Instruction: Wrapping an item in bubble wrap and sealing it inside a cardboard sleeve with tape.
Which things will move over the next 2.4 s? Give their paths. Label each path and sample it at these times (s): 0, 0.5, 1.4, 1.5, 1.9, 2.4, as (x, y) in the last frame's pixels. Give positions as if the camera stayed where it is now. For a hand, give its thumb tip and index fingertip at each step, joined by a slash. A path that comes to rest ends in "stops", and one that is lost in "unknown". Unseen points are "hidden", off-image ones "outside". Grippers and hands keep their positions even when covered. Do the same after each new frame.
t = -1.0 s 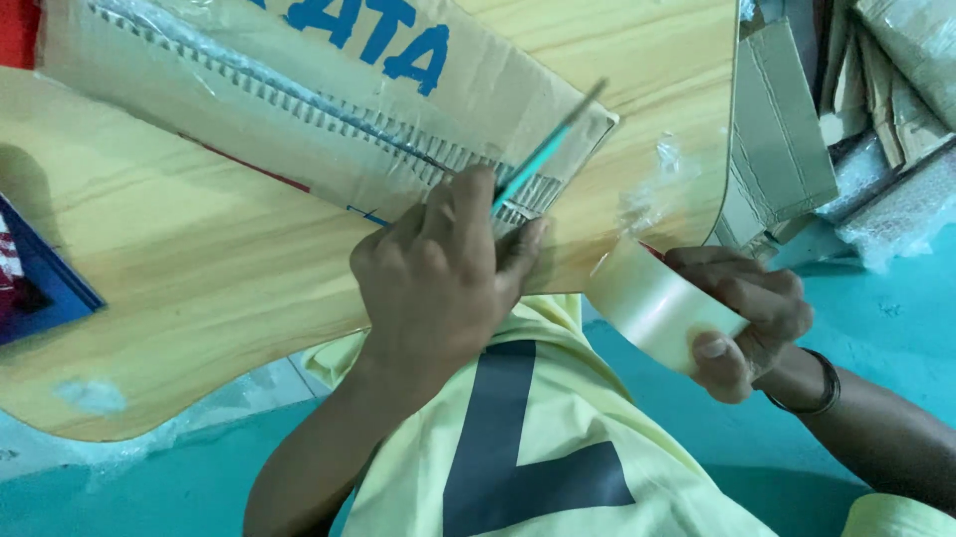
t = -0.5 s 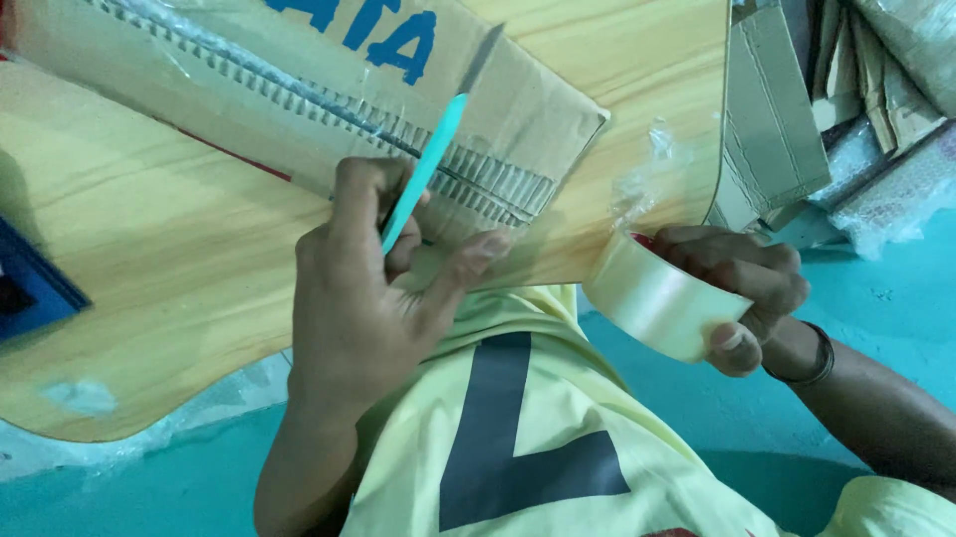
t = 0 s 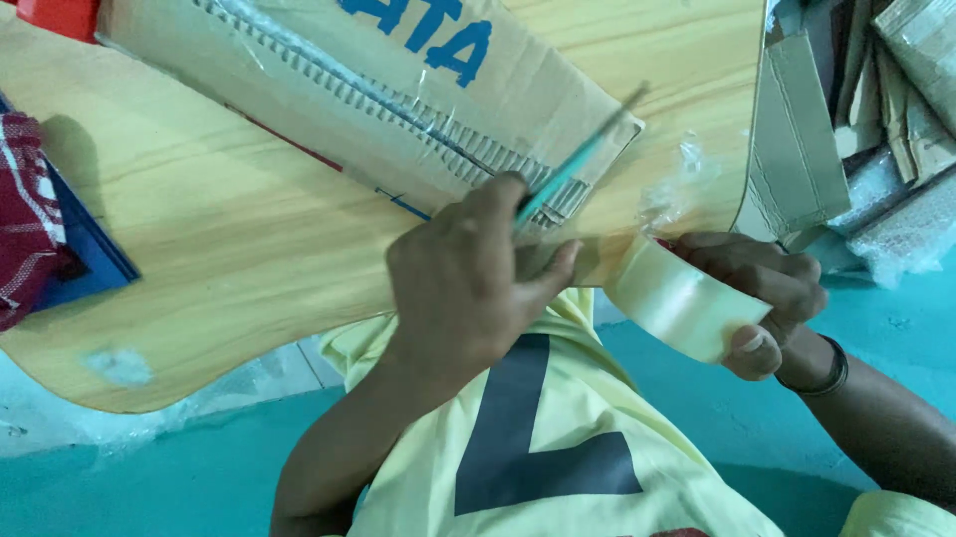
teal utility knife: (572, 166) (605, 184) (245, 182) (256, 204) stops
roll of clear packing tape: (687, 300) (689, 298) (629, 315) (610, 336) (451, 425) outside
left hand: (561, 237)/(518, 186) (553, 233)/(535, 199) (253, 273)/(180, 245) (290, 309)/(209, 250) (409, 452)/(362, 360) outside
right hand: (723, 331)/(679, 302) (710, 243)/(680, 238) (656, 369)/(596, 310) (656, 406)/(591, 330) outside/(481, 380) (455, 267)/(451, 116)

